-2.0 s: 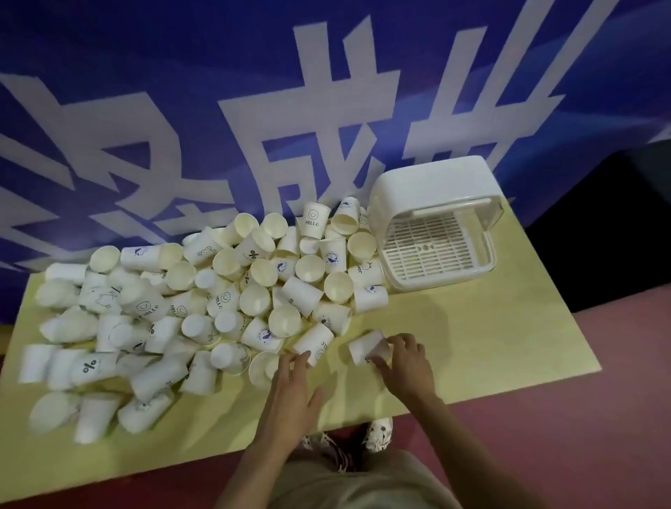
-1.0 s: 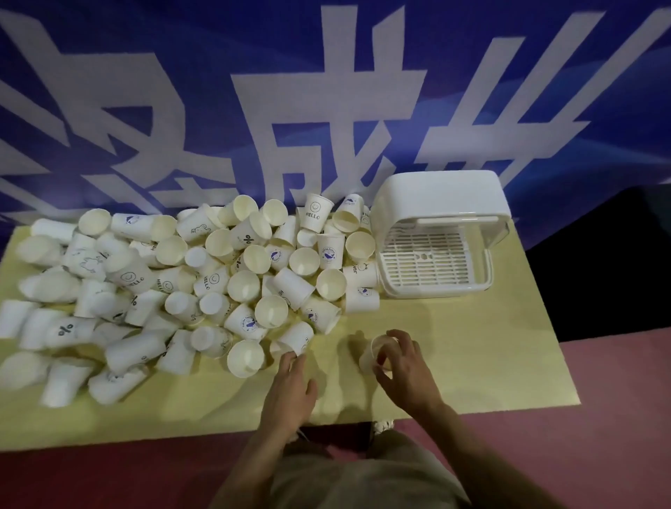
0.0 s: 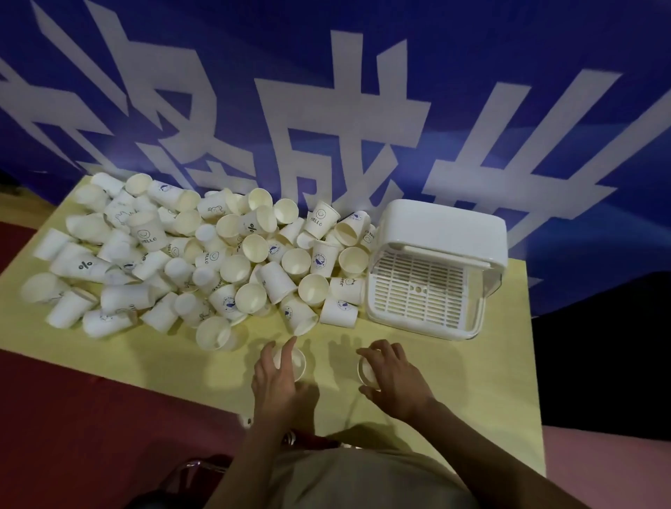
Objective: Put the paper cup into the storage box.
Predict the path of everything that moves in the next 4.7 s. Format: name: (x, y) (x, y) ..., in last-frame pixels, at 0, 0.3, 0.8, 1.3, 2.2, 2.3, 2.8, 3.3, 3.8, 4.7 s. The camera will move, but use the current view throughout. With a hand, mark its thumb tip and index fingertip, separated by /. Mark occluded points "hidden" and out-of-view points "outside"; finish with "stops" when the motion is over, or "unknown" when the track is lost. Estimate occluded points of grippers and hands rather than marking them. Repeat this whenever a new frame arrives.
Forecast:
white paper cup: (369, 370) (393, 320) (390, 292) (402, 296) hidden hidden hidden hidden hidden hidden
white paper cup: (290, 363) (297, 367) (320, 337) (385, 291) (393, 298) (393, 296) stops
white paper cup: (214, 334) (214, 334) (214, 334) (214, 334) (214, 334) (214, 334) (214, 334) (217, 333) (220, 334) (269, 320)
white paper cup: (277, 281) (277, 281) (277, 281) (277, 281) (277, 281) (277, 281) (277, 281) (277, 281) (275, 273) (349, 319)
left hand: (311, 387)/(293, 345) (317, 380)/(304, 349) (330, 347)/(318, 309) (387, 303)/(390, 264) (399, 314)/(401, 273) (392, 315)/(396, 276) (292, 331)/(285, 305) (222, 353)/(213, 324) (212, 344)/(208, 313) (266, 336)/(266, 295)
right hand: (359, 387)/(359, 346) (384, 336)/(394, 303) (380, 305)/(390, 276) (406, 318)/(422, 284) (431, 326)/(442, 295) (428, 322)/(437, 290) (331, 321)/(333, 288) (268, 304)/(293, 269) (261, 288)/(285, 264) (340, 332)/(365, 302)

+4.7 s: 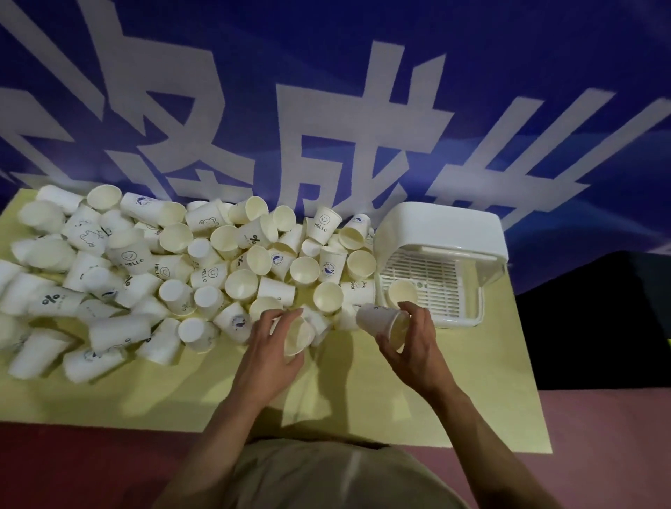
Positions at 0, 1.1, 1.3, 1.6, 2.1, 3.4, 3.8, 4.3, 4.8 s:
white paper cup: (297, 335) (414, 299) (411, 298) (413, 289) (412, 294) (404, 290) stops
white paper cup: (382, 323) (410, 294) (405, 296) (412, 294) hidden hidden hidden hidden hidden
white paper cup: (328, 297) (328, 297) (328, 297) (328, 297) (328, 297) (328, 297) (328, 297) (335, 296) (365, 311)
left hand: (304, 353)/(300, 310) (441, 313)/(420, 274) (437, 309)/(416, 273) (430, 297)/(418, 263) (428, 305)/(417, 272) (285, 333)/(263, 304) (262, 338)/(252, 302) (272, 332)/(265, 294) (284, 332)/(277, 292)
right hand: (380, 338)/(401, 306) (409, 308)/(410, 275) (403, 309)/(403, 279) (411, 305)/(412, 274) (448, 323)/(457, 287) (343, 316)/(356, 280) (313, 314)/(330, 278) (321, 310)/(343, 273) (357, 327)/(373, 286)

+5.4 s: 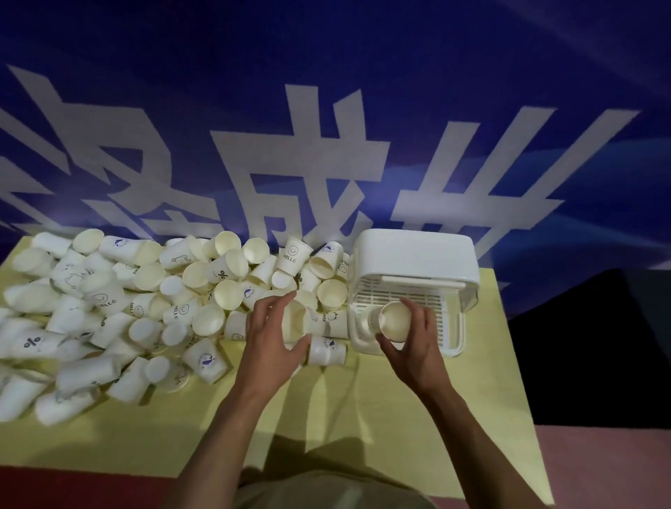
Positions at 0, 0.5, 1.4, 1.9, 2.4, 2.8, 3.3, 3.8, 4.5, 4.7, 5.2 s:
white paper cup: (295, 320) (342, 317) (377, 325) (374, 327) (377, 320) (377, 320) (377, 320) (377, 320) hidden hidden hidden
paper cup with blue logo: (304, 300) (304, 300) (304, 300) (304, 300) (304, 300) (304, 300) (308, 297) (360, 333) (409, 354) (420, 357) (393, 321)
white paper cup: (273, 303) (273, 303) (273, 303) (273, 303) (273, 303) (273, 303) (273, 303) (277, 305) (377, 312) (378, 315) (375, 310)
left hand: (309, 337)/(294, 294) (350, 333)/(343, 291) (388, 341)/(387, 305) (383, 344)/(383, 306) (300, 356)/(292, 325) (242, 360)/(230, 327) (272, 325)/(262, 290) (271, 325)/(284, 292) (370, 332)/(388, 299) (368, 336)/(388, 302) (349, 341)/(352, 304)
right hand: (380, 337)/(402, 302) (364, 338)/(385, 301) (397, 360)/(429, 319) (399, 354)/(430, 312) (328, 348)/(336, 306) (297, 326)/(300, 286) (301, 312)/(315, 281) (355, 349)/(371, 314) (405, 366)/(425, 337) (418, 363)/(439, 341) (388, 331)/(404, 302)

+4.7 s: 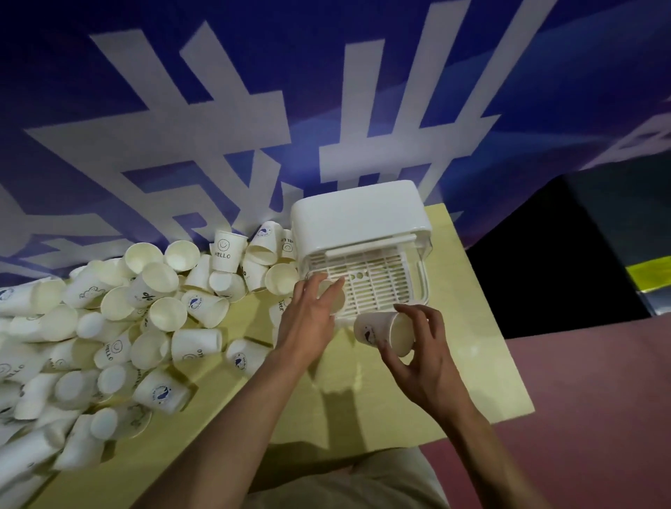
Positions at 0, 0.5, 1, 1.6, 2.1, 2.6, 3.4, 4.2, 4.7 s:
paper cup with blue logo: (384, 331) (349, 297) (332, 298) (333, 291) (333, 291) (333, 291) (333, 291) (333, 291) hidden
paper cup with cartoon drawing: (118, 422) (118, 422) (118, 422) (118, 422) (120, 424) (107, 452) (239, 393) (324, 302) (334, 293)
paper cup with blue logo: (161, 392) (161, 392) (161, 392) (161, 392) (161, 392) (180, 393) (278, 355) (399, 304) (403, 297)
left hand: (328, 318)/(340, 276) (308, 332)/(300, 292) (215, 394)/(198, 364) (130, 446)/(95, 425) (127, 437)/(114, 410) (104, 465)/(74, 469) (250, 415)/(219, 365) (346, 322)/(311, 289) (349, 310)/(323, 273)
right hand: (382, 340)/(399, 308) (344, 313)/(354, 276) (326, 322)/(324, 283) (223, 378)/(219, 346) (154, 415)/(151, 372) (164, 416)/(167, 385) (259, 381)/(266, 338) (402, 320)/(407, 282) (409, 315)/(411, 275)

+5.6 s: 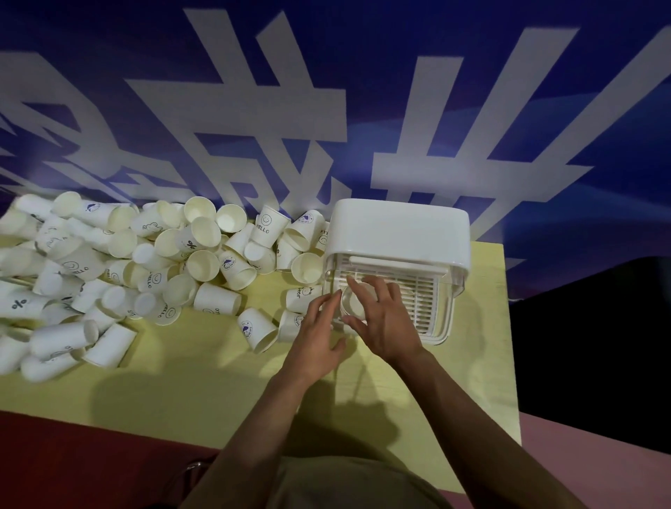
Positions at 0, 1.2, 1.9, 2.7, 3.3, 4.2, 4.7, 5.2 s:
paper cup with blue logo: (258, 330) (258, 330) (258, 330) (258, 330) (258, 330) (274, 353) (305, 326) (361, 304)
paper cup with blue logo: (290, 326) (290, 326) (290, 326) (290, 326) (287, 338) (355, 318) (361, 304) hidden
left hand: (345, 340)/(341, 292) (360, 310)/(348, 264) (355, 307)/(349, 273) (301, 342)/(298, 305) (243, 358)/(260, 319) (275, 378)/(261, 341) (317, 346)/(301, 301) (362, 323)/(366, 280)
right hand: (343, 315)/(352, 277) (371, 296)/(377, 283) (364, 292)/(369, 285) (334, 330)/(342, 297) (296, 358)/(286, 323) (341, 339)/(364, 306) (352, 325)/(364, 289) (382, 339)/(403, 300)

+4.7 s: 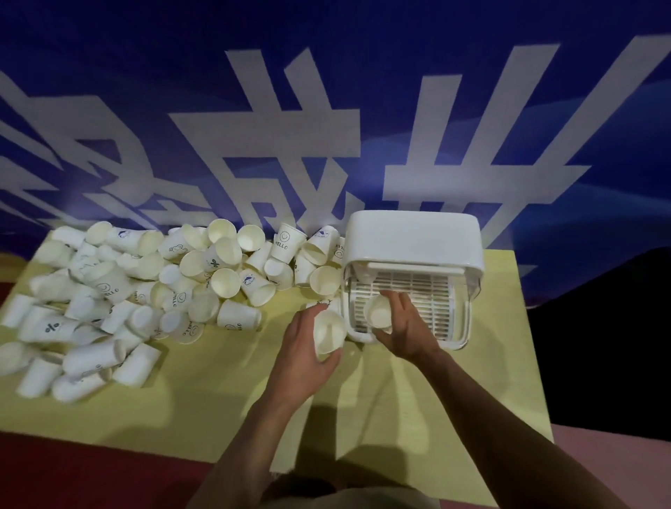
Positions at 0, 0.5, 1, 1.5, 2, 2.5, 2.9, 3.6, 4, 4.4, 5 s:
paper cup with blue logo: (328, 332) (381, 310) (381, 315) (382, 317) (382, 317) (382, 317) (382, 317) (382, 317) (382, 317) (382, 317) hidden
paper cup with HELLO smiley: (323, 310) (323, 310) (323, 310) (323, 310) (318, 312) (309, 335) (313, 342) (404, 362) (421, 350) (441, 350) (467, 355)
white paper cup: (325, 280) (325, 280) (325, 280) (325, 280) (325, 280) (325, 280) (325, 280) (328, 283) (317, 293) (376, 317) (382, 316)
left hand: (341, 349)/(324, 306) (383, 327)/(385, 285) (395, 332)/(376, 287) (330, 348)/(316, 313) (240, 371)/(236, 338) (219, 366)/(221, 336) (250, 357)/(250, 326) (337, 302)/(324, 270) (332, 304)/(313, 274) (383, 333)/(376, 293) (393, 338)/(388, 300)
right hand: (373, 333)/(382, 296) (404, 342)/(421, 304) (418, 341)/(434, 304) (341, 336)/(348, 300) (330, 337)/(328, 311) (314, 354)/(321, 332) (302, 360)/(328, 331) (404, 379)/(420, 340) (421, 368)/(438, 328) (442, 368)/(461, 329) (466, 370)/(488, 332)

